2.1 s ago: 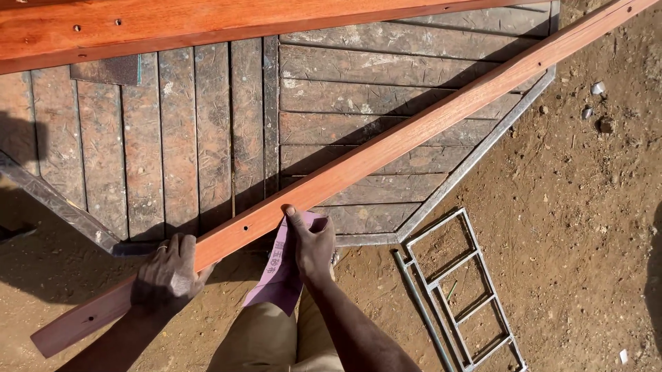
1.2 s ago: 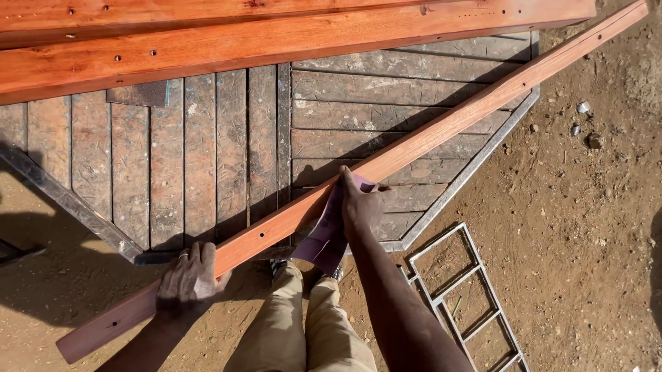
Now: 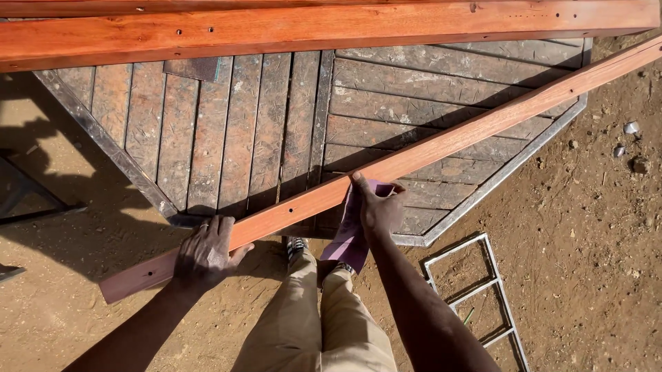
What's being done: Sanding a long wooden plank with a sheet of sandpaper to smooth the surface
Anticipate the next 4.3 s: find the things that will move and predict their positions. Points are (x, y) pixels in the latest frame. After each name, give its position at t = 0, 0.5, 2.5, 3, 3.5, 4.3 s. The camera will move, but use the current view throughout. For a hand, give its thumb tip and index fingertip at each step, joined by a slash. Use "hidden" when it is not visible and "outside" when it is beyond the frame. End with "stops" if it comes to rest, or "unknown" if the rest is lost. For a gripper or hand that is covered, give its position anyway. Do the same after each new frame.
long pale reddish wooden plank: (398, 164) (395, 166) (406, 151) (406, 151) (406, 151) (368, 181)
purple sandpaper sheet: (352, 229) (340, 240) (377, 274) (288, 265) (257, 283) (351, 259)
left hand: (248, 250)/(228, 227) (211, 267)/(184, 239) (376, 276)/(364, 270) (280, 273)/(274, 265) (240, 301)/(248, 282) (87, 316)/(99, 316)
right hand: (352, 180)/(393, 191) (339, 193)/(369, 200) unknown

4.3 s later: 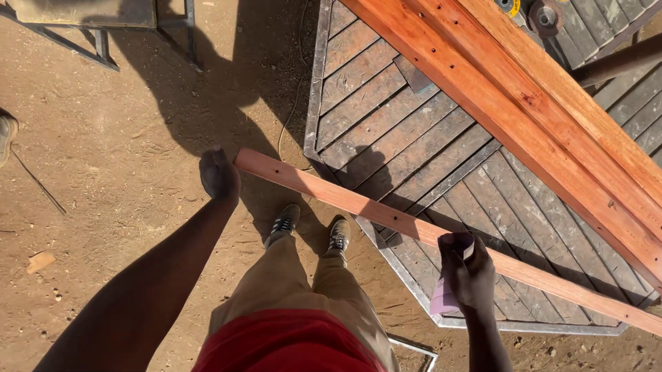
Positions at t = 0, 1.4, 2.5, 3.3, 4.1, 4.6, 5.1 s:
long pale reddish wooden plank: (434, 236) (321, 180) (276, 152) (357, 199) (368, 197) (371, 195) (376, 194)
purple sandpaper sheet: (449, 279) (314, 169) (257, 141) (266, 163) (284, 174) (274, 163) (283, 157)
left hand: (223, 150)/(226, 157) (241, 138)/(242, 152) (242, 145)/(250, 144) (246, 148)/(257, 144) stops
right hand: (444, 240)/(445, 243) (300, 183)/(317, 161) (238, 156)/(261, 138) (253, 172)/(274, 153) (255, 169)/(278, 160) (238, 156)/(259, 156) (239, 150)/(266, 147)

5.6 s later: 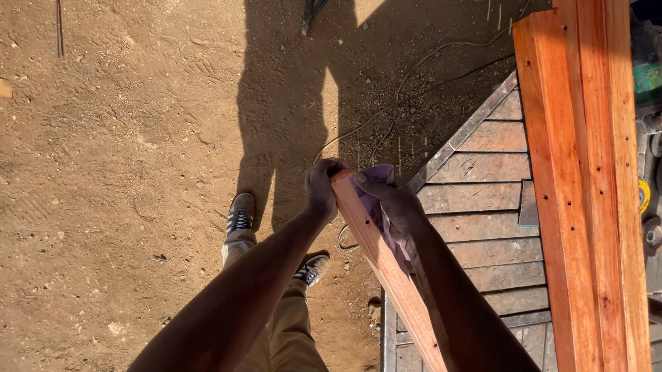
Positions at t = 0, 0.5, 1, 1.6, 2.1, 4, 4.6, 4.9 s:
long pale reddish wooden plank: (387, 269) (389, 273) (392, 275) (389, 241) (369, 219) stops
purple sandpaper sheet: (379, 212) (387, 226) (401, 249) (319, 242) (320, 171) (321, 167) (338, 168) (352, 159)
left hand: (332, 164)/(347, 171) (328, 167)/(343, 173) (331, 165)/(346, 172) (368, 287)/(337, 218) (313, 182)/(324, 157) (335, 190)/(353, 162) (322, 195)/(343, 165) (347, 174)/(361, 150)
right hand: (352, 176)/(363, 185) (347, 191)/(353, 195) (353, 213)/(372, 218) (358, 252)/(357, 215) (361, 213)/(381, 186) (346, 180)/(354, 153) (354, 220)/(379, 198) (354, 211)/(377, 197)

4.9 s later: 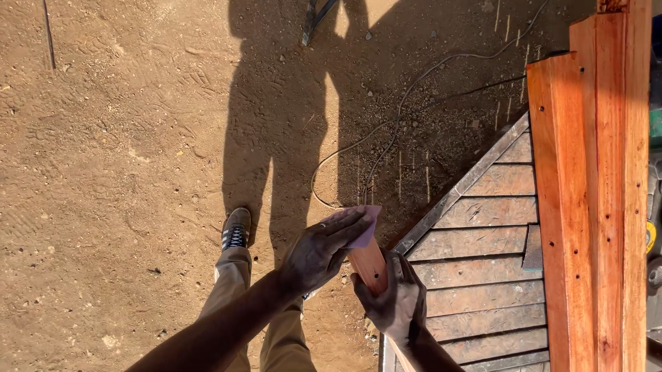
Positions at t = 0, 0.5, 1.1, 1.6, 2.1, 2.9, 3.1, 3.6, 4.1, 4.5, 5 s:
purple sandpaper sheet: (357, 227) (353, 239) (343, 221) (342, 230) (336, 227) (367, 225) (356, 221) (335, 231) (341, 237) (345, 249) (333, 236)
left hand: (351, 243)/(366, 218) (341, 254)/(363, 229) (341, 244)/(345, 220) (342, 258)/(345, 234) (334, 222)/(347, 219) (371, 223)/(372, 231) (371, 227)/(372, 226) (369, 281)/(389, 249) (361, 275)/(366, 243) (350, 281)/(362, 267) (324, 223)/(337, 225)
right hand: (357, 274)/(381, 259) (356, 277)/(375, 258) (357, 277)/(378, 263) (357, 277)/(379, 264) (358, 277)/(384, 261) (354, 276)/(376, 261) (356, 276)/(380, 263) (365, 281)/(378, 258) (365, 283)/(376, 261) (363, 287)/(384, 267) (363, 281)/(390, 257)

